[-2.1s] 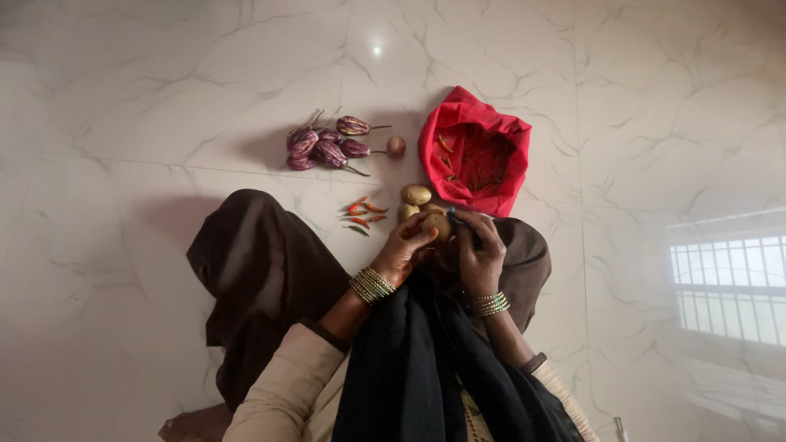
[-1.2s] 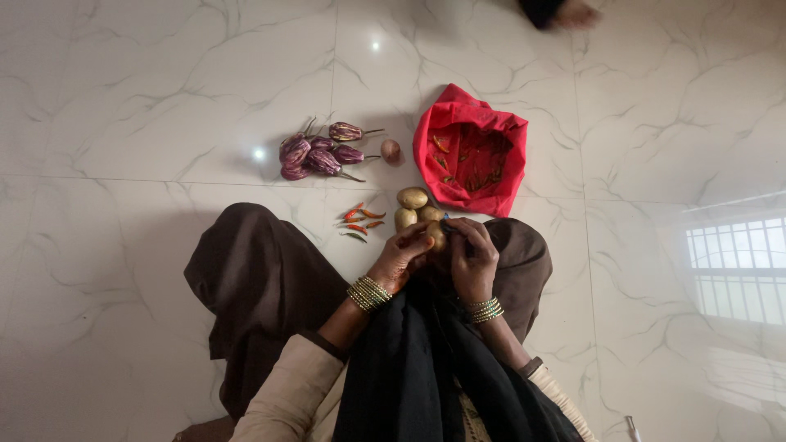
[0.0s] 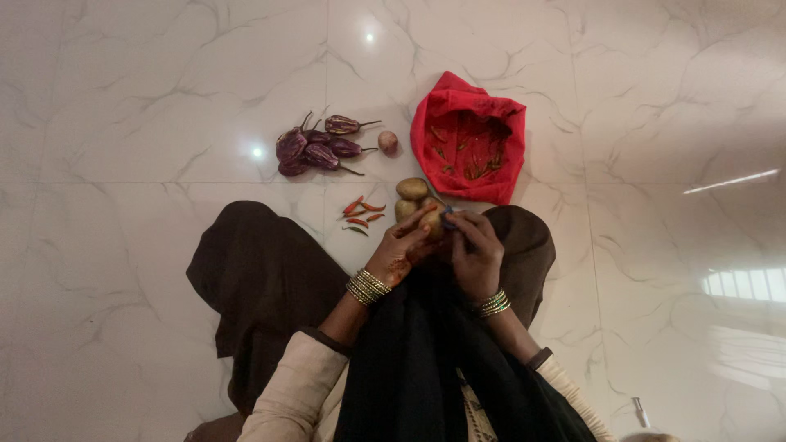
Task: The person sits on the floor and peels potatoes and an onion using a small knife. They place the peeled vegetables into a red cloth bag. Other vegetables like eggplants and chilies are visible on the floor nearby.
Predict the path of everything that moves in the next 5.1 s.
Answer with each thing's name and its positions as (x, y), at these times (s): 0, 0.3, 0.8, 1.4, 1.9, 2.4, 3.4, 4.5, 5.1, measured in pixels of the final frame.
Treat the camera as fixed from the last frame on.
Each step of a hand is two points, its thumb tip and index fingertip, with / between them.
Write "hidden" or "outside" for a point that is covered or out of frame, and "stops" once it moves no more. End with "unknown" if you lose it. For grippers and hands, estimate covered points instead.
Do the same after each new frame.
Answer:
left hand: (425, 229)/(434, 207) (436, 245)/(439, 217) (437, 239)/(439, 215) (427, 223)/(434, 207) (429, 224)/(436, 210) (425, 228)/(429, 215) (417, 222)/(430, 212) (426, 225)/(432, 208) (419, 220)/(425, 204)

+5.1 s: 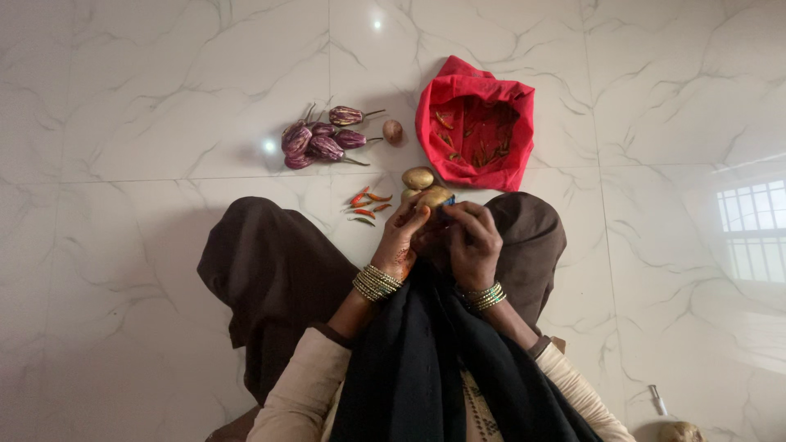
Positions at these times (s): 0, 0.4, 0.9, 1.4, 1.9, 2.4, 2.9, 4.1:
small oval potato: (432, 199) (425, 204) (432, 207) (434, 203) (435, 205) (443, 213) stops
right hand: (457, 224)/(450, 209) (443, 232)/(437, 217) (454, 224)/(452, 211) (450, 227)/(443, 215) (449, 234)/(441, 218) (467, 217)/(463, 202) stops

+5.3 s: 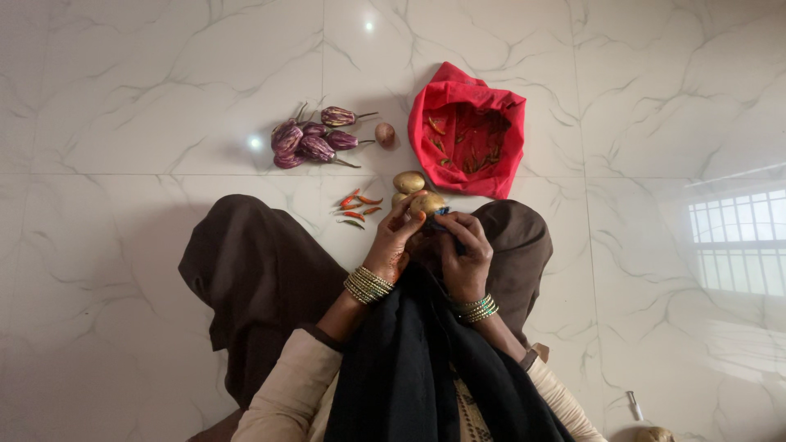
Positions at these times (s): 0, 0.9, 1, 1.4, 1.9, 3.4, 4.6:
small blue peeling tool: (441, 215) (446, 210) (445, 211) (445, 212) (443, 214) (458, 197) (502, 172)
left hand: (422, 214)/(425, 192) (421, 213)/(430, 198) (424, 214)/(431, 197) (419, 211)/(429, 201) (420, 212)/(428, 192) (428, 216)/(426, 200) (398, 171)/(390, 161)
right hand: (445, 232)/(441, 217) (452, 223)/(450, 209) (450, 223)/(449, 210) (448, 225)/(447, 212) (445, 228)/(443, 216) (459, 199)/(461, 189) (506, 172)/(509, 163)

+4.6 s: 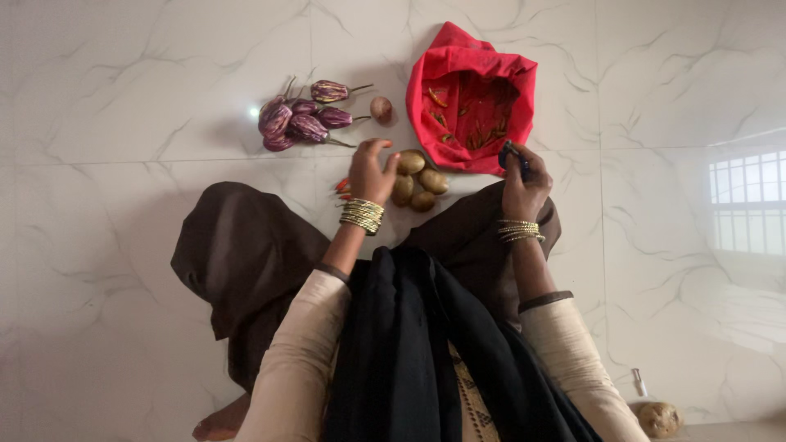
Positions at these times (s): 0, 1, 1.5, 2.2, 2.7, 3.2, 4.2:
larger pale potato: hidden hidden hidden (405, 150) (396, 175) stops
small blue peeling tool: (507, 155) (503, 142) (501, 134) (502, 140) (423, 179) (416, 179) (411, 189)
left hand: (396, 154)/(387, 144) (503, 73)/(490, 64) (502, 81)/(481, 77) (402, 139)/(406, 136) (392, 181)/(391, 165) (398, 184)/(398, 158) (393, 181)/(392, 167)
right hand: (511, 155)/(515, 145) (505, 142)/(508, 134) (505, 135)/(507, 125) (505, 139)/(508, 129) (428, 198)/(419, 184) (427, 192)/(418, 179) (417, 203)/(410, 189)

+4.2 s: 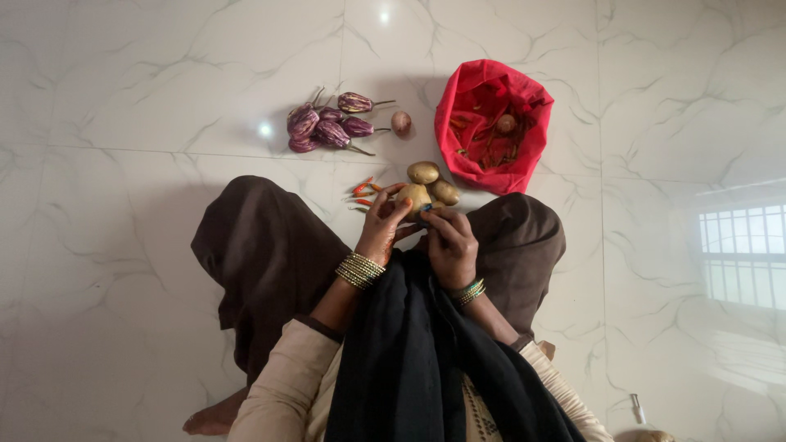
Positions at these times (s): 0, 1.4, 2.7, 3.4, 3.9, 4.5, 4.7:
larger pale potato: (413, 200) (428, 213) (422, 204) (427, 214) (421, 197) (419, 210) (428, 217)
small blue peeling tool: (426, 211) (447, 201) (421, 210) (436, 199) (427, 204) (437, 209) (442, 200)
left hand: (407, 203)/(406, 190) (423, 214)/(424, 194) (403, 196)/(425, 195) (418, 203)/(434, 197) (409, 195)/(417, 192) (405, 195)/(418, 198) (414, 202)/(428, 200)
right hand: (431, 225)/(425, 212) (455, 207)/(451, 193) (430, 233)/(418, 215) (448, 224)/(435, 202) (439, 231)/(426, 212) (448, 228)/(438, 209) (456, 219)/(446, 201)

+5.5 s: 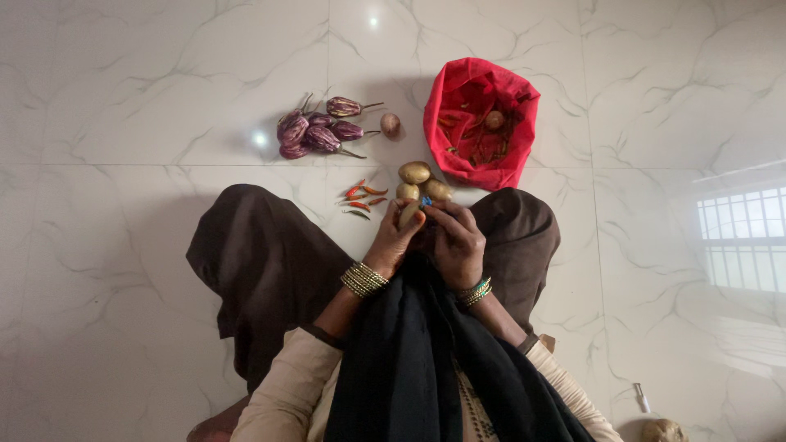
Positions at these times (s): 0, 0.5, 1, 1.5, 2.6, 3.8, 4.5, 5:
small blue peeling tool: (426, 204) (426, 211) (422, 219) (415, 226) (439, 206) (418, 220) (432, 212) (436, 211)
left hand: (421, 214)/(417, 203) (399, 196)/(426, 210) (391, 193)/(428, 207) (376, 195)/(422, 211) (410, 207)/(426, 206) (389, 196)/(423, 207) (401, 200)/(425, 201) (408, 200)/(419, 201)
right hand: (442, 225)/(431, 208) (437, 228)/(426, 213) (432, 238)/(419, 224) (425, 250)/(409, 231) (449, 226)/(439, 211) (425, 238)/(413, 225) (436, 231)/(425, 216) (444, 232)/(431, 214)

